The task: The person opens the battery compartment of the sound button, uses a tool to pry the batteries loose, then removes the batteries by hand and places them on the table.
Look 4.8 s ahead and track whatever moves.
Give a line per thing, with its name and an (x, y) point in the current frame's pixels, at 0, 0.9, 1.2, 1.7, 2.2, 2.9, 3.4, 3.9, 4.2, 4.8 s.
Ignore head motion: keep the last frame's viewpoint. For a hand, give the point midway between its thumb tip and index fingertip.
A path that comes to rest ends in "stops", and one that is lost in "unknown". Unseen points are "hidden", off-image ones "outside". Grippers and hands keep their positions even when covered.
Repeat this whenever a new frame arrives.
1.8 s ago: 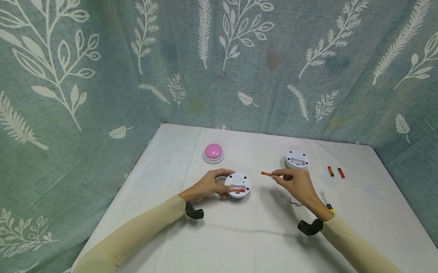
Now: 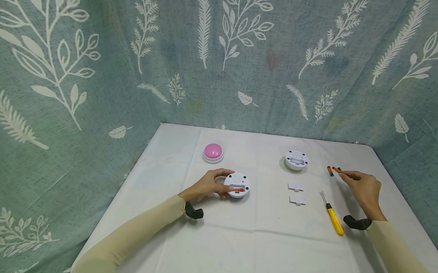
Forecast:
right hand: (333, 173) (331, 178) (331, 177) (316, 171) (291, 170) (251, 179) (238, 190) (234, 191) (234, 191) (243, 186)

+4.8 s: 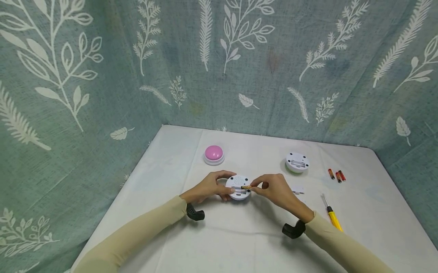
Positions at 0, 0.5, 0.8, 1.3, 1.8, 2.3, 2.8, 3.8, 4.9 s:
red AAA battery: (246, 187) (267, 177) (281, 173) (303, 169) (319, 169) (338, 171) (345, 174) (348, 177) (350, 176)
right hand: (243, 188) (263, 179) (278, 176) (299, 171) (315, 171) (334, 174) (341, 176) (341, 178) (265, 182)

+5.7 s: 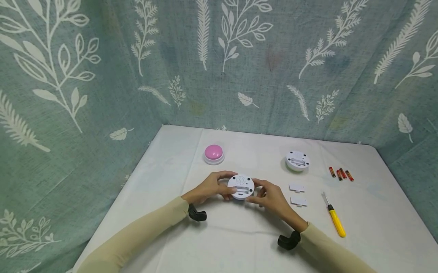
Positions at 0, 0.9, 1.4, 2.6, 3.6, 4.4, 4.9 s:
white and purple sound button: (241, 187) (264, 161) (267, 157) stops
left hand: (229, 182) (252, 157) (255, 152) (244, 150) (205, 144) (199, 149) (201, 151)
right hand: (240, 189) (263, 164) (266, 159) (267, 156) (233, 158) (216, 156) (213, 155)

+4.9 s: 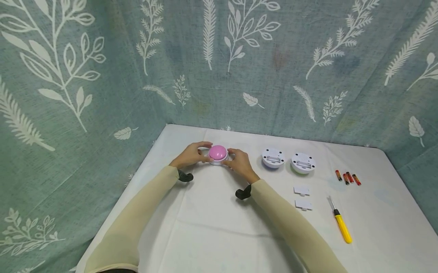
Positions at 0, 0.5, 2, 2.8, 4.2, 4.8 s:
pink and white sound button: (218, 155) (218, 155) (232, 173) (239, 185) (245, 187) (242, 189)
left hand: (205, 152) (206, 152) (220, 169) (228, 183) (231, 185) (231, 189)
right hand: (216, 156) (215, 155) (231, 172) (238, 177) (238, 187) (237, 190)

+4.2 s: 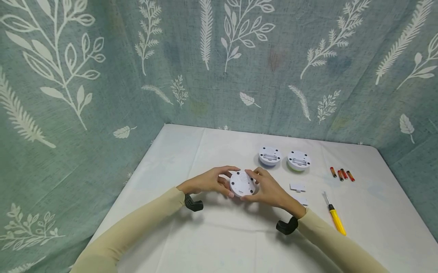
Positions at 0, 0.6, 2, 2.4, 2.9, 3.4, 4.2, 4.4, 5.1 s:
white battery cover: (246, 182) (246, 182) (246, 182) (244, 185) (241, 188) (238, 191) (240, 188) (241, 187) (251, 182)
right hand: (235, 184) (234, 187) (231, 192) (229, 195) (231, 194) (228, 195) (230, 192) (230, 192) (246, 183)

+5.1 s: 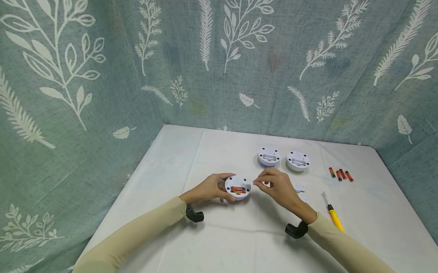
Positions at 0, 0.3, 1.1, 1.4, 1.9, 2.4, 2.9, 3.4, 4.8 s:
white battery cover: (251, 183) (259, 183) (273, 189) stops
yellow-handled screwdriver: (334, 216) (334, 216) (334, 216) (334, 216) (334, 216) (334, 216) (334, 216) (333, 214) (328, 201)
right hand: (246, 183) (256, 184) (267, 191) (267, 192) (270, 191) (287, 194) (306, 202) (321, 211) (321, 203)

